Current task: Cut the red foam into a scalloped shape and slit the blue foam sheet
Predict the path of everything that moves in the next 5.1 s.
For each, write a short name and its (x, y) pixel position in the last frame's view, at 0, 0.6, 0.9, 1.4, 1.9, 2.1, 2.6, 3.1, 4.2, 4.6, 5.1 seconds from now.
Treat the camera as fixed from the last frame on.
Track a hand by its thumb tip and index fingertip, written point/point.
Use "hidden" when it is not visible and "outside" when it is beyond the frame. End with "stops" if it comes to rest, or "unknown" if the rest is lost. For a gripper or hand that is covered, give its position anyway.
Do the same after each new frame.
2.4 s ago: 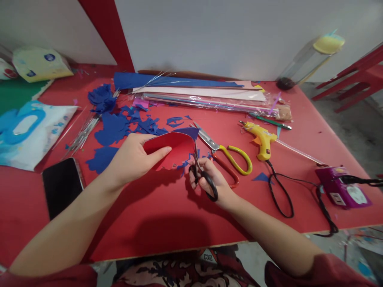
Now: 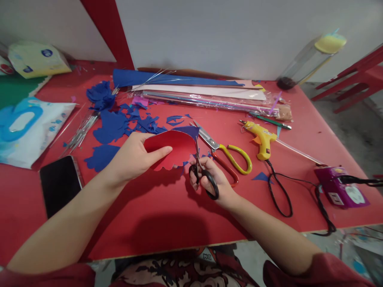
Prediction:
red scalloped template: (174, 150) (178, 152) (181, 152) (182, 152) (181, 152) (180, 152) (179, 152) (178, 152) (178, 152) (176, 152) (172, 152)
left hand: (173, 146)/(169, 151) (178, 151)/(177, 150) (182, 151)/(180, 152) (181, 151)/(179, 153) (180, 150)/(178, 154) (179, 149)/(176, 154) (178, 150)/(178, 153) (178, 152)/(176, 153) (177, 154)/(175, 152) (176, 150)/(173, 152) (170, 151)/(164, 157)
right hand: (201, 180)/(195, 168) (206, 177)/(196, 169) (207, 175)/(197, 168) (208, 175)/(200, 170) (206, 175)/(199, 167) (205, 176)/(199, 167) (205, 177)/(196, 166) (203, 177)/(196, 168) (206, 178)/(198, 170) (204, 178)/(197, 169) (199, 179)/(194, 171)

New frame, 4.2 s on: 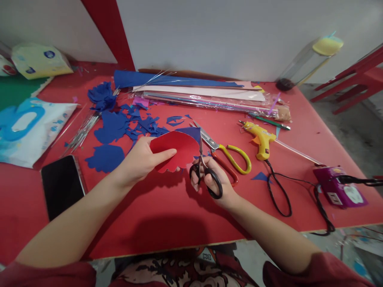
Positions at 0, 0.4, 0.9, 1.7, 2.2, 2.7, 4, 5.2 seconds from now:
red scalloped template: (178, 151) (176, 151) (172, 151) (166, 151) (163, 151) (166, 156) (177, 167) (175, 167)
black-handled scissors: (202, 166) (200, 166) (198, 167) (196, 170) (195, 173) (198, 174) (204, 178) (203, 179)
blue foam petal piece: (193, 132) (191, 133) (187, 134) (183, 137) (181, 139) (184, 145) (196, 154) (194, 154)
left hand: (177, 153)/(175, 151) (176, 149)/(173, 152) (170, 150)/(164, 157) (166, 151)/(162, 153) (163, 153)/(161, 149) (167, 158)/(163, 156) (177, 168)/(172, 168) (175, 167)/(170, 169)
right hand: (206, 177)/(198, 169) (203, 177)/(197, 168) (199, 178)/(194, 170) (196, 182)/(194, 172) (194, 182)/(193, 172) (203, 181)/(195, 178) (212, 188)/(205, 183) (208, 194)/(203, 184)

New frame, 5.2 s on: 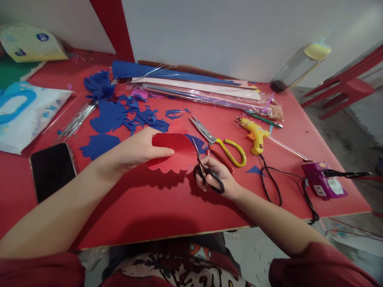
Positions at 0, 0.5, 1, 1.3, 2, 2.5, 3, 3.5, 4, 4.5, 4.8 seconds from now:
red scalloped template: (175, 154) (174, 157) (173, 159) (174, 159) (173, 159) (173, 162) stops

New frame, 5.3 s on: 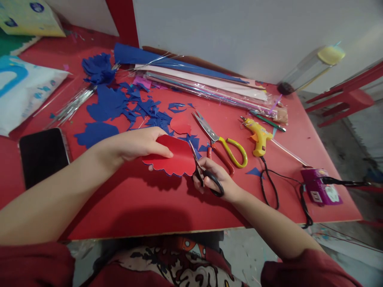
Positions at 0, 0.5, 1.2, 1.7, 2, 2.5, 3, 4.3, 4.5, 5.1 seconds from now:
red scalloped template: (175, 157) (175, 159) (175, 159) (174, 161) (174, 162) (174, 163) (174, 163) (172, 163) (172, 163) (171, 171)
left hand: (174, 158)/(172, 151) (175, 161)/(176, 162) (175, 161)/(176, 162) (174, 162)/(175, 165) (174, 164)/(175, 166) (173, 164)/(172, 167) (174, 164)/(174, 167) (170, 164)/(170, 165) (170, 165)/(172, 166) (169, 171)/(169, 172)

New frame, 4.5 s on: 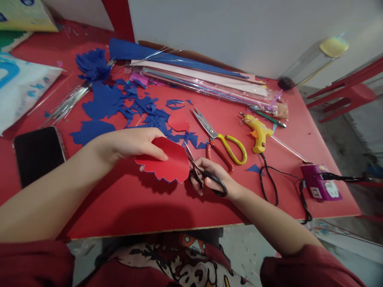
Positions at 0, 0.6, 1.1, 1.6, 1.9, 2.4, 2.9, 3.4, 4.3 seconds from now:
red scalloped template: (169, 161) (168, 168) (169, 168) (175, 157) (178, 158) (182, 162) (184, 152) (189, 144) (172, 161)
black-handled scissors: (197, 170) (196, 173) (196, 172) (205, 161) (203, 167) (192, 161) (183, 157) stops
blue foam petal piece: hidden hidden hidden hidden hidden hidden (172, 165) (162, 150) hidden
left hand: (167, 163)/(169, 164) (167, 169)/(167, 170) (167, 168)/(167, 169) (177, 157)/(176, 159) (179, 159)/(178, 159) (181, 161)/(180, 157) (186, 153)/(178, 148) (173, 130)/(163, 140) unknown
right hand: (205, 183)/(196, 175) (203, 186)/(195, 177) (202, 183)/(194, 175) (196, 165)/(200, 153) (196, 169)/(192, 154) (196, 167)/(194, 153) (196, 166)/(200, 145) (209, 161)/(204, 153) (192, 177)/(184, 154)

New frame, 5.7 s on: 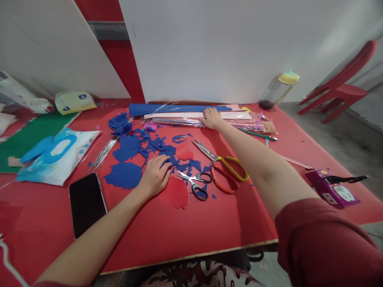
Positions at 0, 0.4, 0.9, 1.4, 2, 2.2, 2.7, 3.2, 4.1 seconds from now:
long blue foam sheet: (177, 109) (177, 109) (176, 109) (178, 109) (180, 110) (182, 102) (207, 85) (270, 54) (234, 147)
left hand: (169, 170)/(172, 166) (169, 170)/(172, 167) (169, 170)/(172, 168) (169, 169)/(172, 168) (169, 170)/(173, 168) (169, 170)/(173, 168) (168, 170)/(172, 169) (168, 170)/(173, 169) (183, 155)/(186, 151)
right hand: (199, 117)/(203, 113) (200, 117)/(203, 114) (208, 109)/(202, 109) unknown

